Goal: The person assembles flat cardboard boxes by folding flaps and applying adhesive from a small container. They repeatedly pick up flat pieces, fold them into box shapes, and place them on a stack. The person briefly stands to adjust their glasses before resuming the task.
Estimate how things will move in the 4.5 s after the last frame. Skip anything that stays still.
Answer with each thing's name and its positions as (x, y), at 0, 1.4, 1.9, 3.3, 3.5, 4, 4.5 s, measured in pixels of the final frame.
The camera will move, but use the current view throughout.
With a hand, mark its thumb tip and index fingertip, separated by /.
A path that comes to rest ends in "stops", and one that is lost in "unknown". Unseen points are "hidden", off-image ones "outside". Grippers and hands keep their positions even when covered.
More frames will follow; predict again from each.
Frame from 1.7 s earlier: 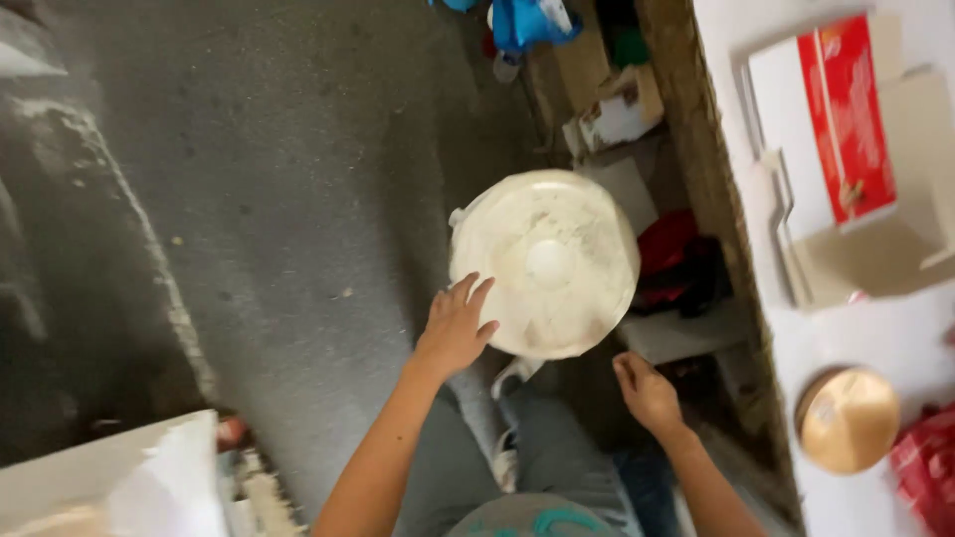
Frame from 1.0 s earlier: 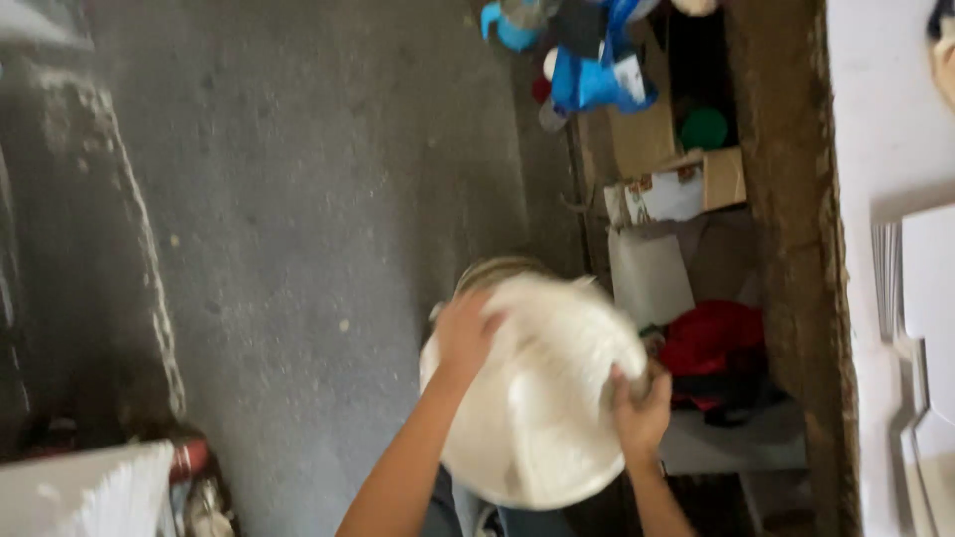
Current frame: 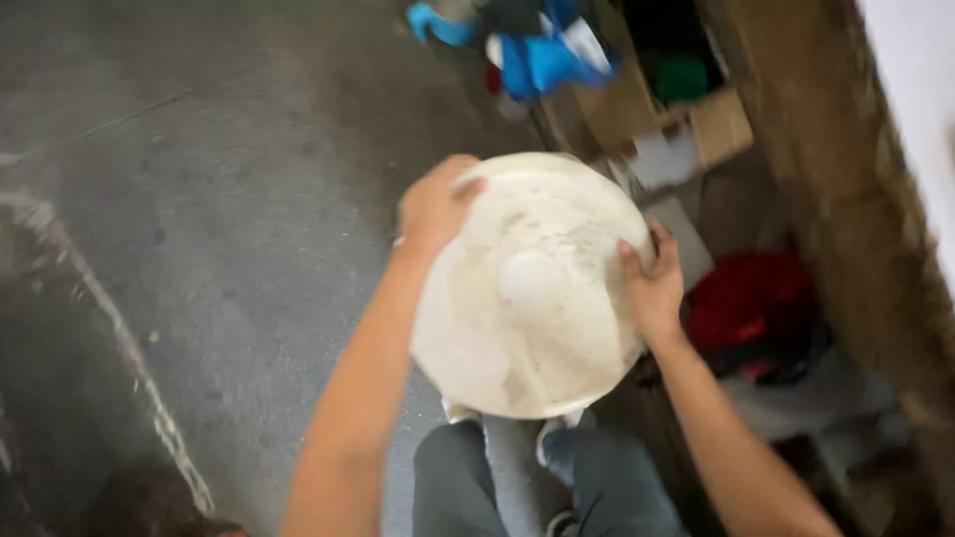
round white taped stool: (531, 283) (436, 283) (473, 295) stops
red fabric bag: (751, 310) (751, 310) (751, 310) (705, 348) (712, 346) (722, 352) (722, 344)
left hand: (476, 187)/(466, 168) (410, 183)/(381, 149) (618, 429)/(629, 409) (653, 344)/(650, 326) (631, 340)/(644, 318) (629, 329)/(637, 314) (615, 341)/(619, 326)
right hand: (626, 246)/(648, 227) (653, 335)/(658, 326) (681, 270)/(684, 278) (678, 321)/(669, 306) (663, 311)/(660, 282) (659, 316)/(644, 301) (665, 315)/(687, 299)

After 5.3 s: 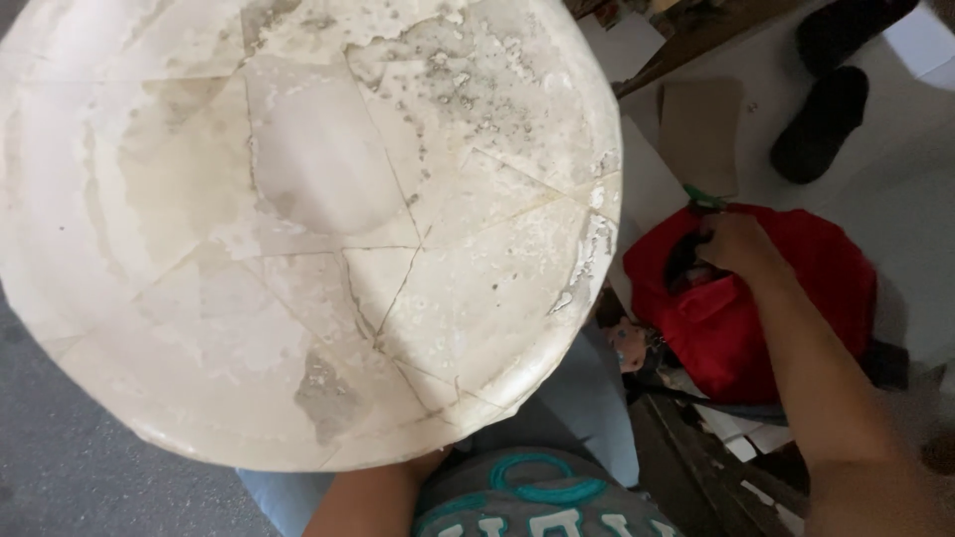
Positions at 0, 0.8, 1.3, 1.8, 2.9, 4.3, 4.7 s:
round white taped stool: (306, 172) (306, 172) (306, 172) (306, 172) (391, 167) (603, 180) (608, 258)
red fabric bag: (752, 304) (735, 318) (740, 295) (801, 206) stops
left hand: (668, 303)/(658, 282) (624, 337)/(621, 331) (485, 451)/(487, 464) (485, 311)/(503, 314) outside unknown
right hand: (699, 249)/(705, 225) (683, 259)/(684, 267) (703, 224)/(703, 211) (683, 264)/(693, 220) outside unknown

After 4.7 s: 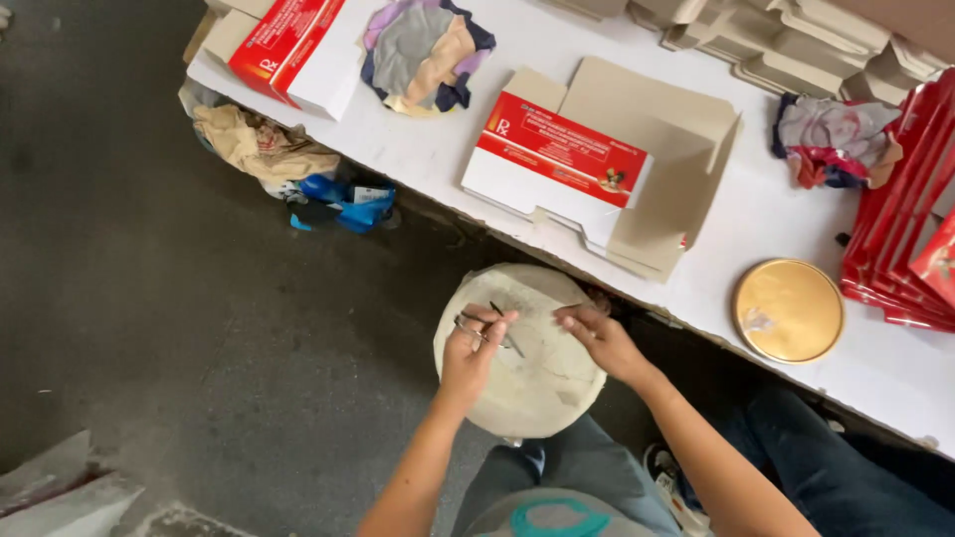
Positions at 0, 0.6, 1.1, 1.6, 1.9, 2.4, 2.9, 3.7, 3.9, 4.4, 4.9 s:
black-framed eyeglasses: (489, 328) (554, 333) (433, 280) (298, 285) (308, 303) (341, 302) (325, 311) (318, 313) (326, 321) (336, 320) (344, 329)
left hand: (502, 325)/(505, 321) (452, 310)/(567, 300) (381, 291)/(408, 270) (261, 347)/(292, 335) (300, 330)/(339, 300) (339, 331)/(369, 289) (332, 314)/(366, 291) (344, 298)/(373, 275) (344, 317)/(373, 305) (349, 307)/(377, 288) (368, 304)/(382, 309)
right hand: (566, 324)/(557, 316) (609, 353)/(592, 321) (487, 275)/(494, 263) (320, 243)/(321, 233) (311, 253)/(311, 246) (348, 245)/(350, 240) (342, 264)/(343, 257) (332, 281)/(336, 271) (335, 290)/(340, 279) (345, 281)/(350, 273) (334, 287)/(342, 278)

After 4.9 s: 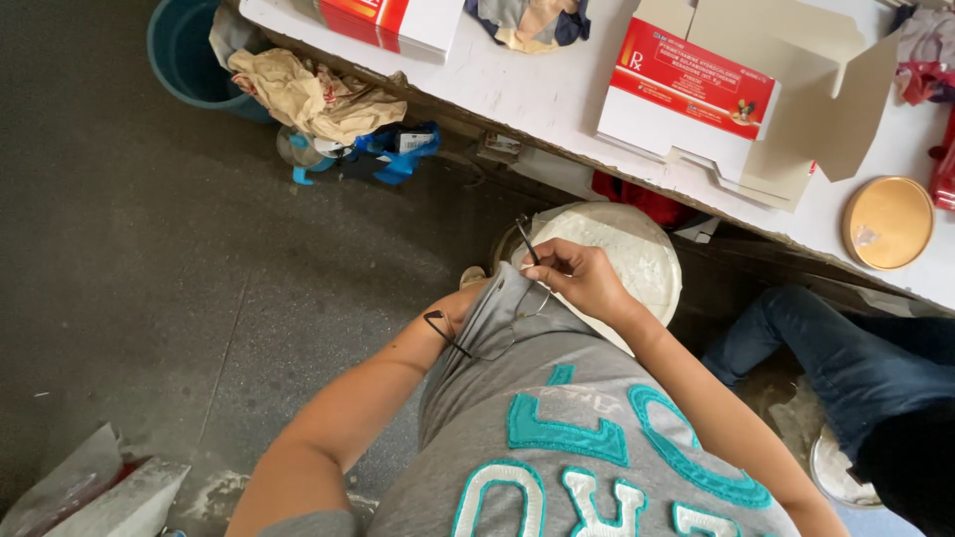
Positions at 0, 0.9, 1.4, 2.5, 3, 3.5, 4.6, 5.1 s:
black-framed eyeglasses: (510, 313) (508, 313) (507, 306) (514, 308) (519, 314) (527, 314) (528, 303) (535, 298)
left hand: (511, 283)/(524, 287) (523, 293)/(540, 269) (527, 292)/(543, 289) (548, 293)/(563, 272) (527, 307)/(551, 277) (528, 310)/(553, 279) (511, 327)/(538, 281) (507, 327)/(524, 274)
right hand: (529, 274)/(529, 262) (531, 278)/(529, 268) (529, 274)/(532, 266) (535, 280)/(535, 271) (543, 276)/(546, 267) (542, 272)/(547, 262) (551, 258)/(556, 249) (560, 250)/(566, 244)

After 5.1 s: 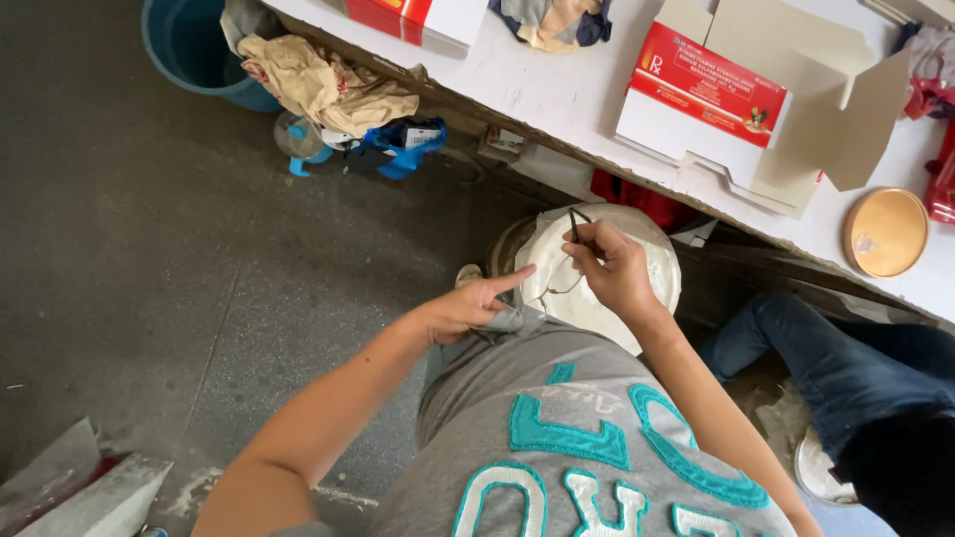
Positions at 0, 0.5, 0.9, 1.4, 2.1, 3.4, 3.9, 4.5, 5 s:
black-framed eyeglasses: (543, 294) (619, 294) (628, 289) (644, 250) (666, 250) hidden hidden hidden hidden
red and white flat carton: (752, 104) (752, 104) (752, 104) (752, 104) (752, 104) (752, 104) (752, 104) (752, 104) (736, 26)
left hand: (515, 322)/(532, 271) (494, 266)/(526, 253) (484, 257)/(509, 238) (499, 267)/(504, 228) (513, 305)/(500, 300) unknown
right hand: (570, 247)/(577, 241) (664, 263)/(668, 261) (677, 269)/(683, 267) (701, 233)/(709, 234) (736, 232)/(744, 226) unknown

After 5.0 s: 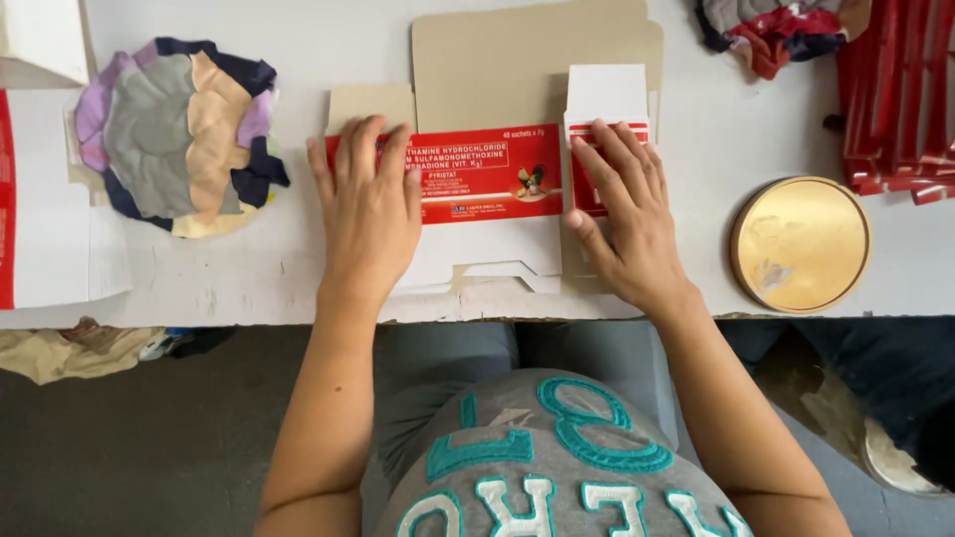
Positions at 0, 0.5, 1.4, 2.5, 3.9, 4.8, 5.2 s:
red and white flat carton: (500, 164) (490, 166) (519, 161) (552, 165) (572, 163) (558, 177) (570, 162)
left hand: (419, 175)/(405, 134) (456, 164)/(415, 134) (453, 172)/(414, 129) (471, 171)/(449, 117) (481, 156)/(458, 99) (483, 185)/(456, 129) (501, 168)/(475, 113)
right hand: (568, 209)/(582, 137) (551, 217)/(587, 126) (689, 193)/(689, 147) (749, 210)/(809, 113) (663, 208)/(676, 155) (576, 209)/(614, 138) (741, 192)/(821, 76)

